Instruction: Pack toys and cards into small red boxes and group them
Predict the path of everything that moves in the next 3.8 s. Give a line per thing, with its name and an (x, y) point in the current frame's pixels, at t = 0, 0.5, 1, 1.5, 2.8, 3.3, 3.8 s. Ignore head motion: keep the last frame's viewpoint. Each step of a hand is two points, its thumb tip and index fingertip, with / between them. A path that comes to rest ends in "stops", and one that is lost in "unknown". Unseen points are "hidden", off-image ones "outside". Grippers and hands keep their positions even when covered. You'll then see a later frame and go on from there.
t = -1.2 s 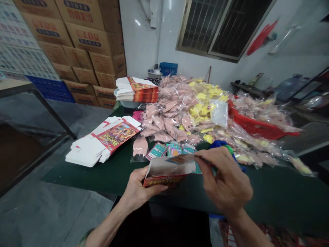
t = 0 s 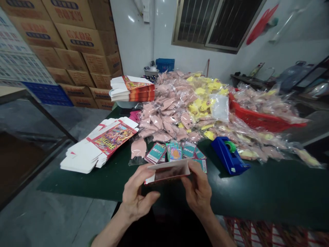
left hand: (154, 189)/(152, 172) (149, 173)/(151, 163) (153, 175)/(156, 166) (153, 174)/(157, 169) (164, 174)/(158, 169) stops
right hand: (184, 177)/(188, 166) (188, 172)/(187, 161) (188, 172)/(186, 165) (188, 178)/(181, 168) (246, 153)/(244, 153) (243, 164)/(243, 164) (190, 183)/(196, 165)

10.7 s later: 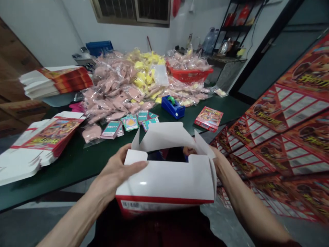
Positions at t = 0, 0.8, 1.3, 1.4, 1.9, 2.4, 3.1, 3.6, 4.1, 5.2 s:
large red and white display box: (167, 172) (175, 173) (179, 178) (178, 179) (173, 179) (173, 178) (167, 179) (168, 182) (168, 186) (170, 199)
left hand: (147, 157)/(136, 147) (155, 165)/(150, 158) (145, 178)/(154, 150) (137, 169)/(151, 149) (151, 165)/(143, 149) (152, 168)/(144, 155) (152, 170)/(148, 156) (150, 163)/(154, 156) (149, 160)/(160, 155) (156, 179)/(163, 168)
right hand: (190, 140)/(183, 147) (162, 187)/(159, 173) (165, 186)/(163, 177) (164, 188)/(161, 178) (161, 194)/(160, 178) unknown

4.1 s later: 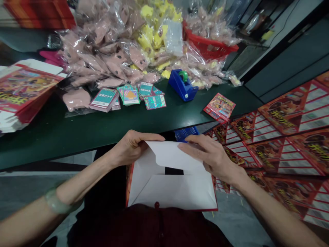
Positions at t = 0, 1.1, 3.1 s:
small red printed box: (220, 108) (220, 108) (214, 115)
large red and white display box: (171, 176) (169, 187) (243, 36)
left hand: (151, 144)/(164, 140) (158, 166)/(164, 154) (199, 66)/(221, 67)
right hand: (199, 150)/(180, 146) (180, 172)/(175, 150) (224, 112)/(220, 114)

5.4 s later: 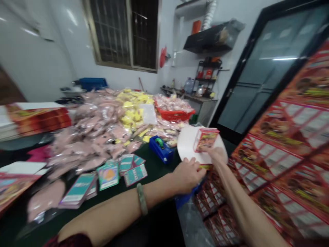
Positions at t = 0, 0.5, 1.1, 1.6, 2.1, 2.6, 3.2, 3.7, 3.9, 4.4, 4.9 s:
small red printed box: (206, 140) hidden hidden (187, 150) stops
large red and white display box: (200, 150) (179, 161) stops
small red printed box: (10, 189) outside outside outside (69, 218) (65, 221) (68, 212) (70, 216) (63, 225) (85, 204) (92, 203)
left hand: (197, 182)/(204, 171) outside outside outside/(58, 230) (81, 229)/(73, 221) (43, 224)/(50, 213) (46, 209)/(43, 216) (56, 210)/(64, 204) (51, 212)/(58, 212) (88, 209)/(83, 200) (87, 201)/(84, 191)
right hand: (207, 142)/(209, 142) (63, 181)/(58, 179) outside (16, 228)/outside (94, 198)/(91, 176) (105, 196)/(91, 195) (107, 194)/(100, 188) (103, 198)/(99, 193) (100, 202)/(94, 207) (114, 193)/(107, 186) (169, 155)/(173, 150)

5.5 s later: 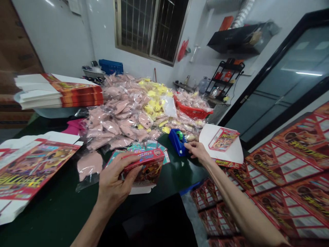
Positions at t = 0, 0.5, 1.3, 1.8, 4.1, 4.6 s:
right hand: (185, 144)/(186, 144) (189, 141)/(189, 141) (167, 167)/(174, 150) (153, 164)/(167, 150) (146, 117)/(146, 119) unknown

